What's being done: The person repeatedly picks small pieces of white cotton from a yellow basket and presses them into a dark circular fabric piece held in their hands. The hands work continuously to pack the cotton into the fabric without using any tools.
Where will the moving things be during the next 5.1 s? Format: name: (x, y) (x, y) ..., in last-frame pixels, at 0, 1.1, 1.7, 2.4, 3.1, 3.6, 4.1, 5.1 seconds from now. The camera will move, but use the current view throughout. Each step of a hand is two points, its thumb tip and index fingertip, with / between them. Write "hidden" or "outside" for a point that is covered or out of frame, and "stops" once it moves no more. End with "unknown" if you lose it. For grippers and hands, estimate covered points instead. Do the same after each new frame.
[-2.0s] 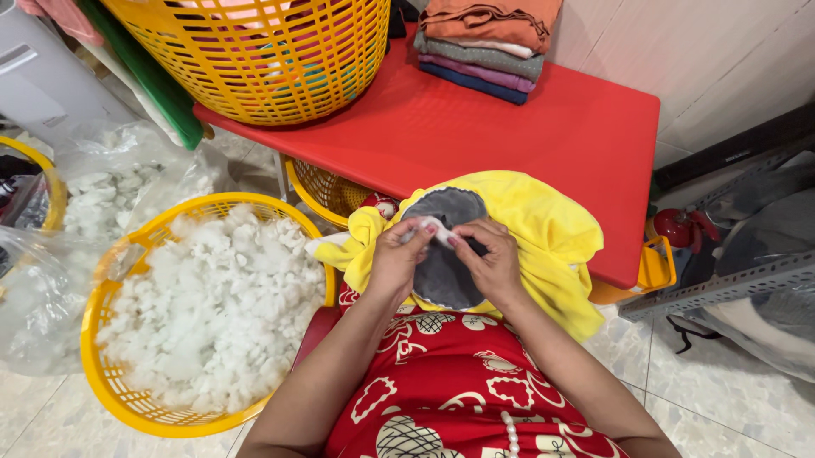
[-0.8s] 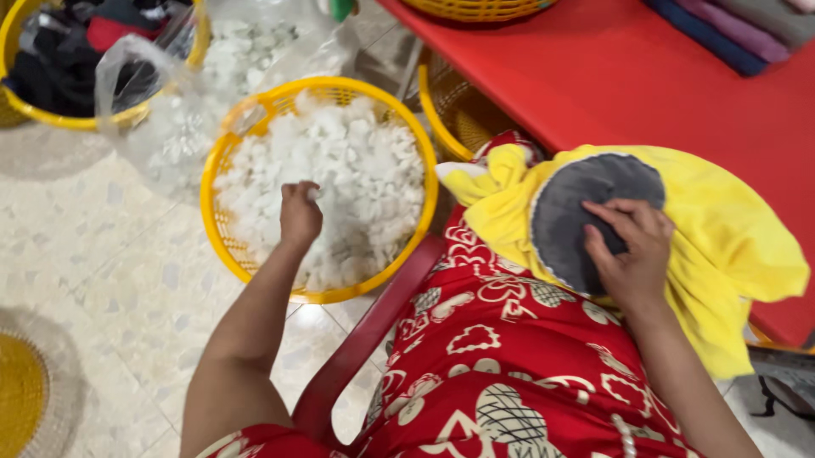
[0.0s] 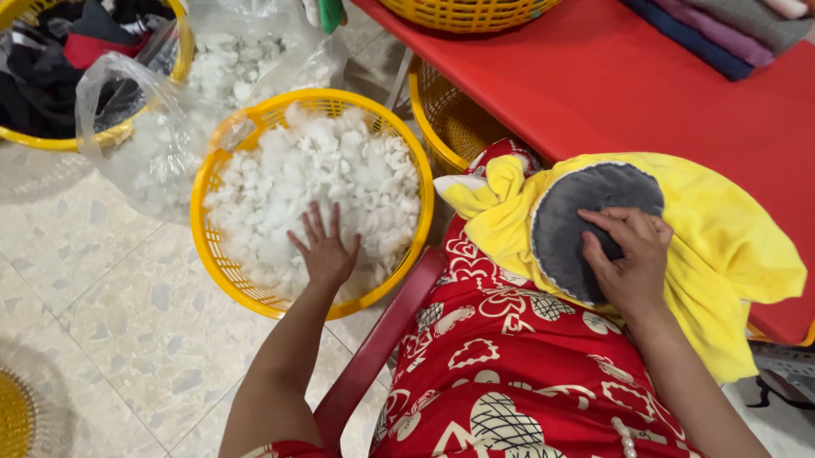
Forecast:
white cotton tuft: hidden hidden hidden (608, 212) (578, 217) (591, 221) (599, 219) (600, 217)
left hand: (359, 238)/(336, 206) (384, 265)/(375, 246) (400, 179)/(410, 169) (610, 230)/(600, 201) (566, 232)/(572, 213) (577, 238)/(583, 203) (585, 245)/(592, 200) (606, 236)/(612, 196)
right hand: (583, 238)/(584, 217) (587, 245)/(592, 219) (625, 227)/(646, 205) (620, 229)/(657, 200) (611, 234)/(619, 204) (590, 231)/(598, 216) (600, 234)/(604, 218) (596, 242)/(622, 193)

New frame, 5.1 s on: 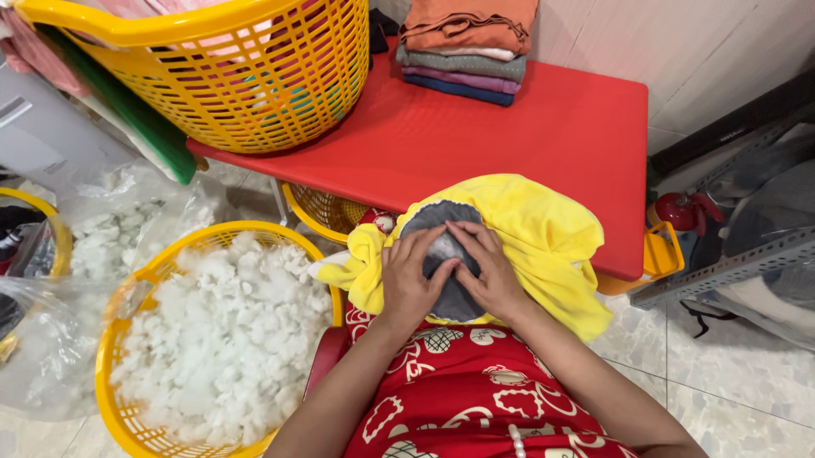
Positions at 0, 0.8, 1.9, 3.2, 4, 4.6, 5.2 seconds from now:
white cotton tuft: (443, 248) (444, 240) (417, 240) hidden hidden hidden hidden
left hand: (454, 261)/(440, 230) (446, 248)/(437, 234) (407, 238)/(405, 235) (289, 301)/(264, 305) (460, 247)/(457, 241) (402, 234)/(405, 232) (260, 281)/(237, 275)

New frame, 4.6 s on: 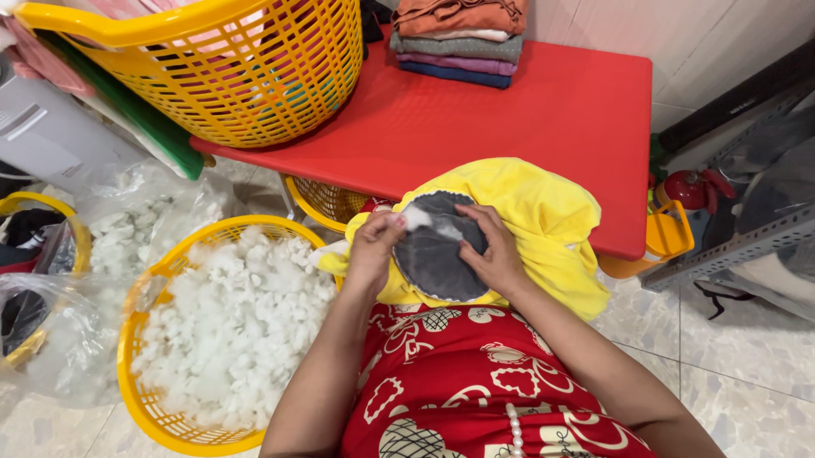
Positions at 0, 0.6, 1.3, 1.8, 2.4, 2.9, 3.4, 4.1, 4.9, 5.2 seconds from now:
white cotton tuft: hidden hidden hidden (446, 235) (343, 203) hidden hidden hidden hidden hidden
white cotton tuft: hidden hidden hidden hidden hidden hidden (450, 231) (431, 215) (427, 222) (434, 225)
left hand: (401, 220)/(405, 218) (268, 272)/(246, 268) (464, 239)/(448, 215) (455, 237)/(445, 226) (333, 220)/(333, 212) (311, 224)/(305, 213) (449, 238)/(439, 231) (418, 218)/(422, 227) (428, 231)/(416, 219) (434, 234)/(426, 224)
right hand: (461, 245)/(459, 208) (464, 244)/(456, 211) (473, 243)/(470, 204) (465, 243)/(466, 206) (470, 240)/(469, 205) (457, 242)/(461, 224) (464, 239)/(465, 216) (464, 237)/(468, 205) (478, 202)/(475, 192) (451, 225)/(445, 208)

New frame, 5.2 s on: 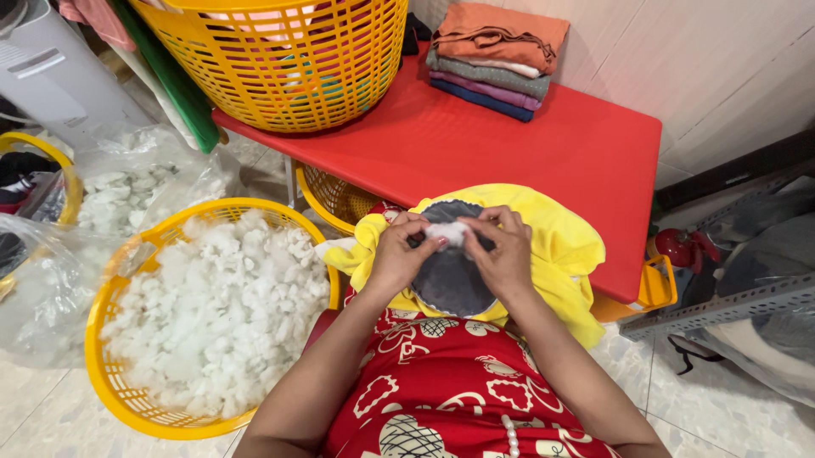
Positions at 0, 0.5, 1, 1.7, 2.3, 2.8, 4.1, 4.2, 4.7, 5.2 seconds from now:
white cotton tuft: (446, 234) (440, 225) (442, 231) (253, 288) hidden hidden hidden hidden hidden hidden
white cotton tuft: hidden hidden hidden hidden hidden hidden (447, 236) (441, 237) (421, 224) (416, 226)
left hand: (443, 243)/(437, 232) (417, 225)/(419, 219) (450, 236)/(447, 209) (259, 288)/(256, 281) (310, 349)/(301, 325) (409, 248)/(409, 240) (439, 243)/(440, 236) (433, 239)/(435, 231) (411, 225)/(415, 221) (407, 227)/(411, 216)
right hand: (463, 236)/(460, 220) (480, 229)/(480, 220) (460, 246)/(459, 220) (462, 255)/(456, 229) (465, 250)/(459, 224) (469, 244)/(476, 229) (474, 240)/(479, 236) (473, 241)/(479, 237) (473, 244)/(474, 227) (460, 247)/(454, 231)

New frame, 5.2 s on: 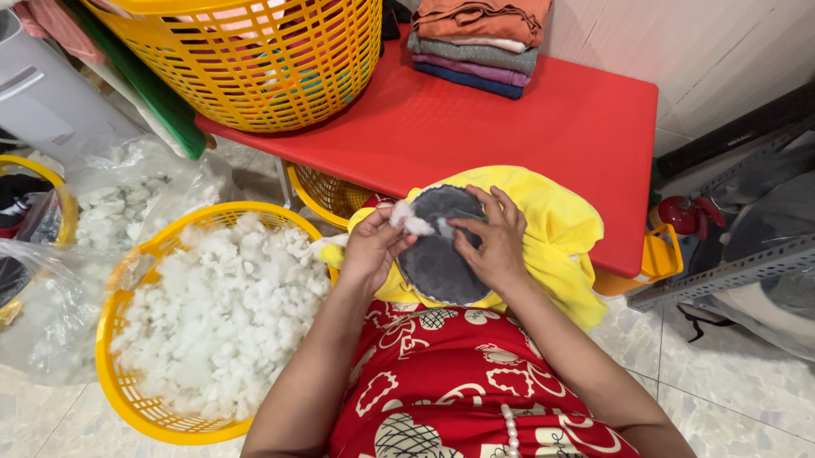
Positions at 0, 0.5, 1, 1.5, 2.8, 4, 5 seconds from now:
white cotton tuft: (410, 219) (429, 231) (408, 233) (425, 220) hidden hidden hidden
white cotton tuft: hidden hidden hidden hidden hidden (417, 190) (444, 230)
left hand: (401, 220)/(404, 210) (439, 245)/(427, 220) (416, 232)/(424, 220) (432, 223)/(437, 208) (455, 234)/(447, 215) (405, 199)/(409, 185) (430, 231)/(431, 224)
right hand: (455, 238)/(448, 223) (444, 237)/(445, 225) (460, 240)/(459, 233) (441, 233)/(438, 222) (467, 231)/(471, 196) (462, 236)/(464, 198) (458, 232)/(460, 225)

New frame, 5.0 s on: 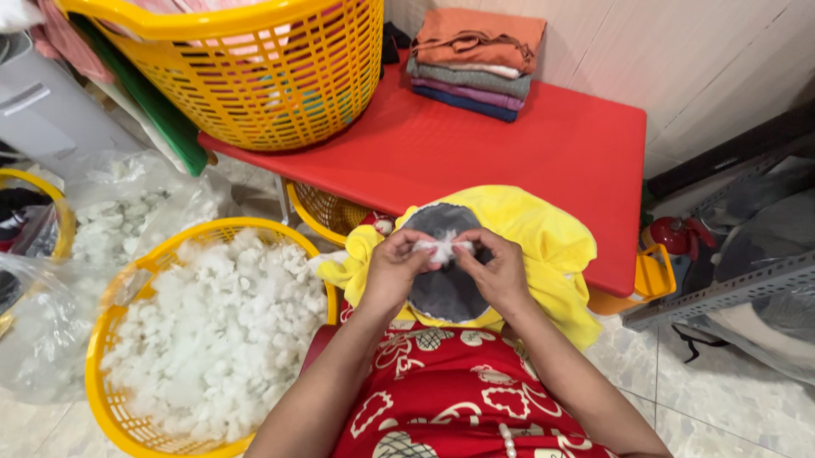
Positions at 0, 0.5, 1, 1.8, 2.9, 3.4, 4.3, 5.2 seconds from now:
white cotton tuft: hidden hidden hidden hidden (412, 247) (414, 243) (449, 239) (288, 257)
left hand: (429, 250)/(430, 243) (433, 253)/(436, 237) (284, 317)/(264, 303) (450, 252)/(439, 235) (412, 246)/(416, 243) (407, 245)/(413, 240) (421, 250)/(422, 233) (288, 259)/(287, 254)
right hand: (456, 251)/(458, 244) (439, 263)/(438, 236) (461, 252)/(462, 214) (471, 253)/(475, 230) (438, 275)/(433, 256) (443, 275)/(436, 246) (464, 241)/(460, 237) (452, 257)/(447, 241)

